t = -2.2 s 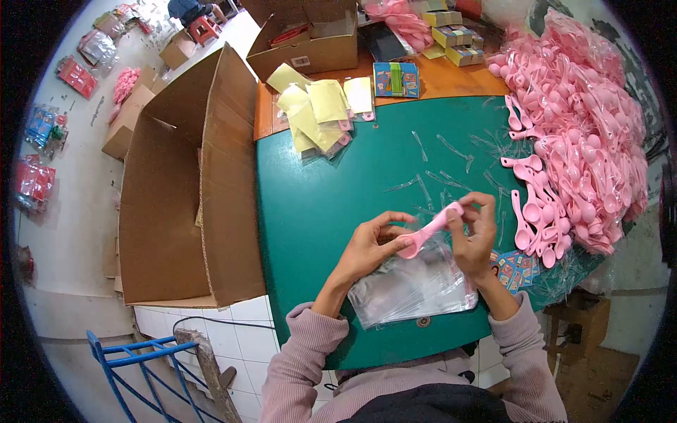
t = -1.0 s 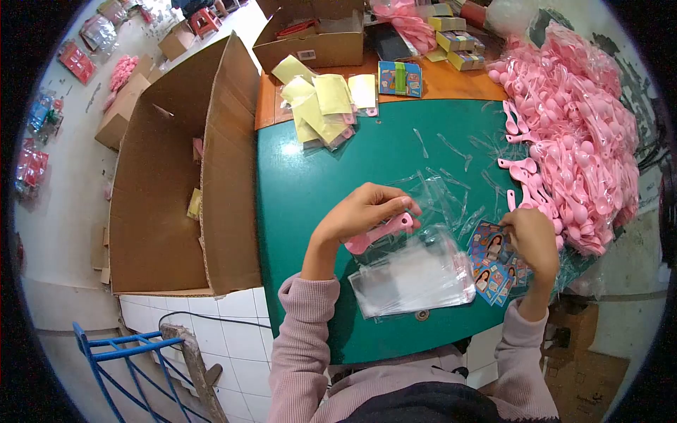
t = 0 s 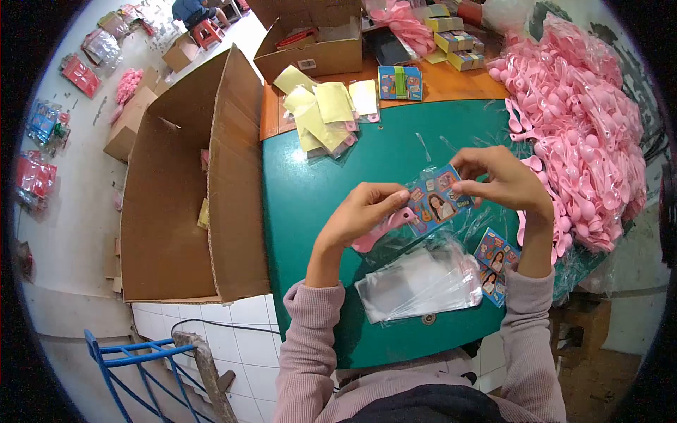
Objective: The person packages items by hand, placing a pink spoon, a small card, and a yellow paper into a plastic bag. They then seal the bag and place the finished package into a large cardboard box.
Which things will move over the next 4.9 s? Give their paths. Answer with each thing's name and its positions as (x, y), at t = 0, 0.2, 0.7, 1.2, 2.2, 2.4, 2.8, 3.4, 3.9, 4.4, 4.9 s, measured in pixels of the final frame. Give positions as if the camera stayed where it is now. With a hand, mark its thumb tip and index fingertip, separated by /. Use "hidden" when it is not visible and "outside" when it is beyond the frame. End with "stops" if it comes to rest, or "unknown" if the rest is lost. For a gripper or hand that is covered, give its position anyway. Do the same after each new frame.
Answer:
pink plastic spoon: (383, 229) (388, 234) (404, 208) hidden hidden (410, 219) (416, 206) (415, 213) (414, 215) (391, 121) (391, 121)
clear plastic bag: (400, 226) (405, 226) (410, 197) (398, 193) (398, 198) (398, 197) (400, 188) (399, 192) (398, 193) (375, 107) (375, 107)
blue picture card with yellow back: (436, 200) (416, 221) (404, 191) (396, 185) (397, 192) (396, 190) (399, 181) (398, 188) (397, 188) (373, 104) (373, 104)
left hand: (409, 195)/(414, 206) (413, 201)/(415, 196) (388, 209)/(388, 181) (383, 222)/(372, 202) (390, 232)/(372, 202) (386, 225)/(379, 202) (383, 221)/(387, 210) (391, 220)/(385, 218) (389, 220)/(388, 202) (434, 253)/(430, 231) (436, 251)/(429, 242)
right hand: (453, 190)/(449, 178) (433, 209)/(431, 198) (438, 190)/(441, 184) (416, 241)/(406, 220) (402, 262)/(402, 252) (473, 191)/(474, 185) (422, 220)/(422, 208) (417, 209)/(423, 205) (418, 210)/(419, 192) (508, 197)/(511, 190) (498, 216)/(504, 200)

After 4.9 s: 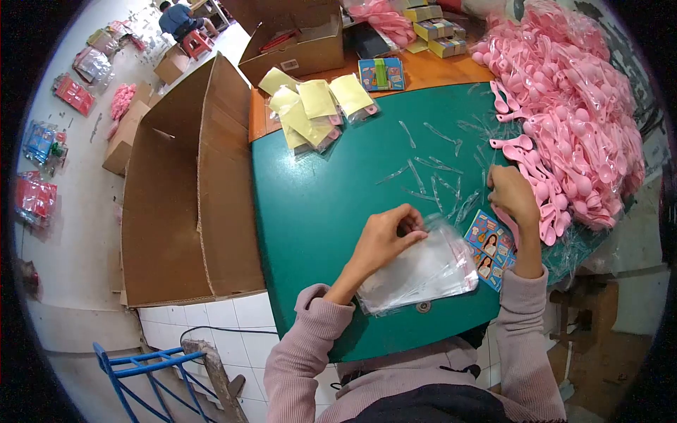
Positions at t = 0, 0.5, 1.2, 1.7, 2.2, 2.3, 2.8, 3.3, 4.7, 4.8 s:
pink plastic spoon: (506, 217) (515, 220) (490, 182) (486, 168) (426, 198) (419, 201) (388, 239) (381, 246) (384, 250) (386, 251)
clear plastic bag: (418, 259) (413, 258) (403, 229) (403, 225) (410, 227) (408, 227) (408, 216) (408, 211) (404, 237) (404, 238)
blue picture card with yellow back: (488, 235) (488, 235) (488, 235) (488, 235) hidden hidden hidden (490, 226) (441, 214) (434, 223)
left hand: (426, 236)/(417, 228) (421, 236)/(414, 231) (408, 216)/(406, 203) (411, 215)/(408, 198) (412, 214)/(412, 193) (411, 212)/(411, 190) (408, 195)/(421, 202) (403, 191)/(418, 198) (415, 210)/(417, 219) (414, 212)/(416, 221)
right hand: (491, 199)/(495, 182) (498, 200)/(502, 192) (494, 182)/(494, 171) (487, 154)/(487, 146) (439, 170)/(453, 159) (437, 172)/(450, 163) (437, 217)/(429, 192) (505, 236)/(509, 220) (449, 192)/(445, 185) (439, 199)/(438, 191)

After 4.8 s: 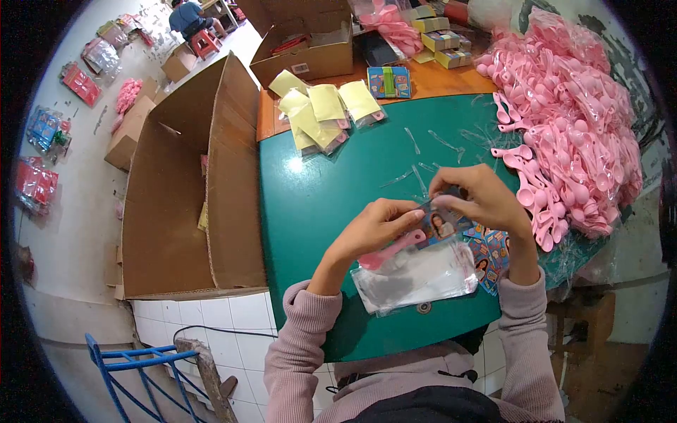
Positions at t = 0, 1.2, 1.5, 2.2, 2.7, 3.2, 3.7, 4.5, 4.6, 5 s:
pink plastic spoon: (391, 249) (404, 216) (402, 219) (398, 225) (404, 221) (409, 223) (405, 221) (359, 181) stops
clear plastic bag: (407, 239) (392, 194) (390, 193) (390, 202) (388, 200) (392, 201) (390, 201) (341, 166) stops
blue picture card with yellow back: (437, 224) (391, 184) (390, 184) (391, 194) (386, 193) (391, 195) (389, 195) (338, 161) stops
pink plastic spoon: hidden hidden hidden hidden (508, 150) (508, 150) (508, 150) (501, 150) (502, 142) (502, 131)
left hand: (419, 214)/(420, 223) (374, 219)/(367, 200) (378, 237)/(371, 213) (377, 239)/(385, 220) (379, 243)/(391, 232) (384, 239)/(382, 229) (382, 232)/(376, 227) (418, 253)/(417, 229) (421, 255)/(422, 231) (410, 249)/(406, 238)
right hand: (442, 201)/(442, 193) (412, 230)/(402, 204) (397, 251)/(396, 234) (489, 158)/(491, 150) (412, 231)/(414, 218) (417, 230)/(420, 220) (413, 211)/(417, 210) (503, 149)/(500, 142) (507, 141)/(503, 132) (517, 116)/(516, 106)

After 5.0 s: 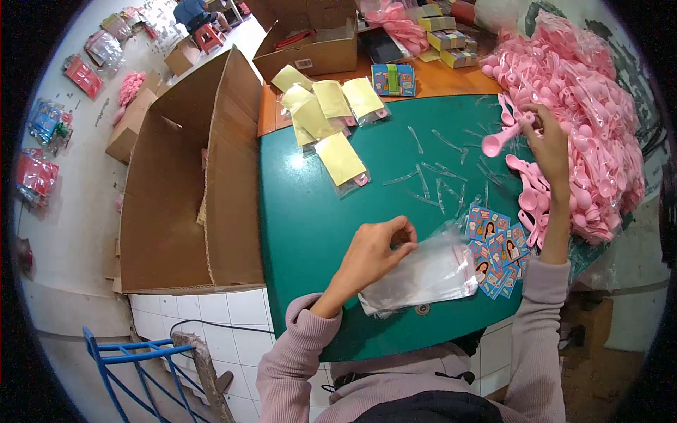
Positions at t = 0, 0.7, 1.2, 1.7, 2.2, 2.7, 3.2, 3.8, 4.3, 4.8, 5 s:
pink plastic spoon: (508, 133) (443, 193) (435, 193) (423, 211) (416, 201) (420, 203) (403, 223) (377, 252) (387, 254) (384, 259) (363, 250)
clear plastic bag: (421, 264) (398, 241) (397, 237) (403, 232) (403, 227) (404, 226) (405, 223) (401, 212) (403, 236) (405, 246) (392, 230)
blue picture card with yellow back: (487, 223) (487, 223) (487, 223) (487, 223) (487, 223) (487, 223) (485, 226) (484, 230) (478, 203) (443, 228) (419, 208)
left hand: (411, 249)/(407, 238) (409, 225)/(408, 211) (406, 223)/(401, 203) (407, 219)/(410, 209) (399, 212)/(406, 210) (404, 214)/(408, 196) (398, 213)/(405, 209) (393, 199)/(409, 202) (421, 214)/(429, 219) (421, 224)/(421, 235) (402, 211)/(407, 216)
right hand: (522, 119)/(522, 108) (462, 171)/(465, 158) (457, 173)/(461, 159) (443, 189)/(441, 171) (500, 158)/(486, 135) (483, 147)/(472, 135) (423, 192)/(423, 185) (491, 231)/(492, 211) (495, 180)/(491, 173) (442, 212)/(442, 201) (432, 203)/(428, 187)

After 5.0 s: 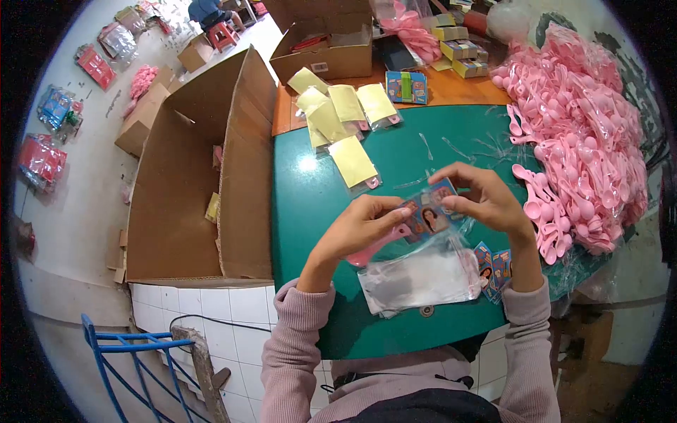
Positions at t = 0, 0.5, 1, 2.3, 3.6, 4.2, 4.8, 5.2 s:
pink plastic spoon: (376, 247) (394, 260) (411, 237) hidden (421, 220) (427, 223) stops
clear plastic bag: (402, 231) (413, 251) (416, 228) (412, 192) (408, 208) stops
blue picture card with yellow back: (428, 210) (424, 224) (408, 218) (413, 184) (407, 195) stops
left hand: (412, 214)/(416, 219) (407, 225)/(400, 189) (383, 231)/(375, 199) (388, 230)/(397, 224) (385, 227)/(400, 224) (402, 236)/(398, 231) (396, 231)/(388, 232) (396, 221)/(392, 200)
right hand: (441, 206)/(437, 191) (432, 229)/(432, 221) (433, 224)/(440, 223) (401, 250)/(402, 237) (490, 186)/(497, 160) (429, 231)/(432, 229) (425, 217)/(431, 215) (440, 216)/(435, 201)

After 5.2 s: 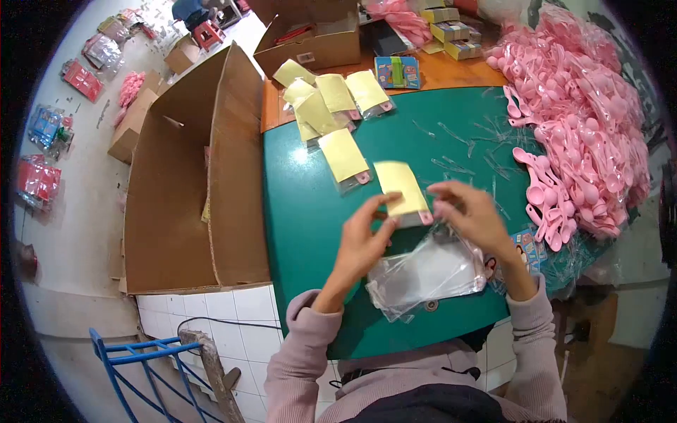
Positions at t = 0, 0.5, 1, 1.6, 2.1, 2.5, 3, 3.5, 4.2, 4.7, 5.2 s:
pink plastic spoon: (425, 217) (371, 145) stops
clear plastic bag: (403, 195) (344, 135) stops
blue picture card with yellow back: (401, 188) (340, 133) stops
pink plastic spoon: hidden (539, 190) (517, 122) (446, 98) stops
pink plastic spoon: hidden hidden hidden (545, 137) (492, 144) (458, 187) (455, 180) (431, 207) (381, 211) (379, 242) (391, 238)
clear plastic bag: hidden (443, 257) (427, 263) (422, 258) (421, 260) (415, 252) (408, 239) (409, 231) (386, 203) (400, 215) (403, 218)
blue picture card with yellow back: hidden (519, 253) (519, 253) (519, 253) (519, 253) (519, 253) (519, 253) (519, 253) (519, 253) (513, 250) (463, 173)
left hand: (394, 215)/(388, 193) (434, 244)/(430, 222) (425, 241)/(422, 233) (425, 237)/(424, 226) (418, 238)/(420, 232) (418, 228)/(415, 221) (410, 220)/(407, 208) (411, 218)/(415, 213) (366, 203)/(386, 173) (379, 187)/(402, 182) (405, 196)/(417, 201)
right hand: (440, 207)/(434, 191) (536, 197)/(539, 187) (545, 165)/(544, 138) (542, 141)/(544, 134) (492, 144)/(484, 143) (470, 168)/(463, 164) (475, 164)/(464, 165) (443, 196)/(436, 194) (524, 188)/(517, 169) (519, 243)/(513, 229) (470, 156)/(463, 139)

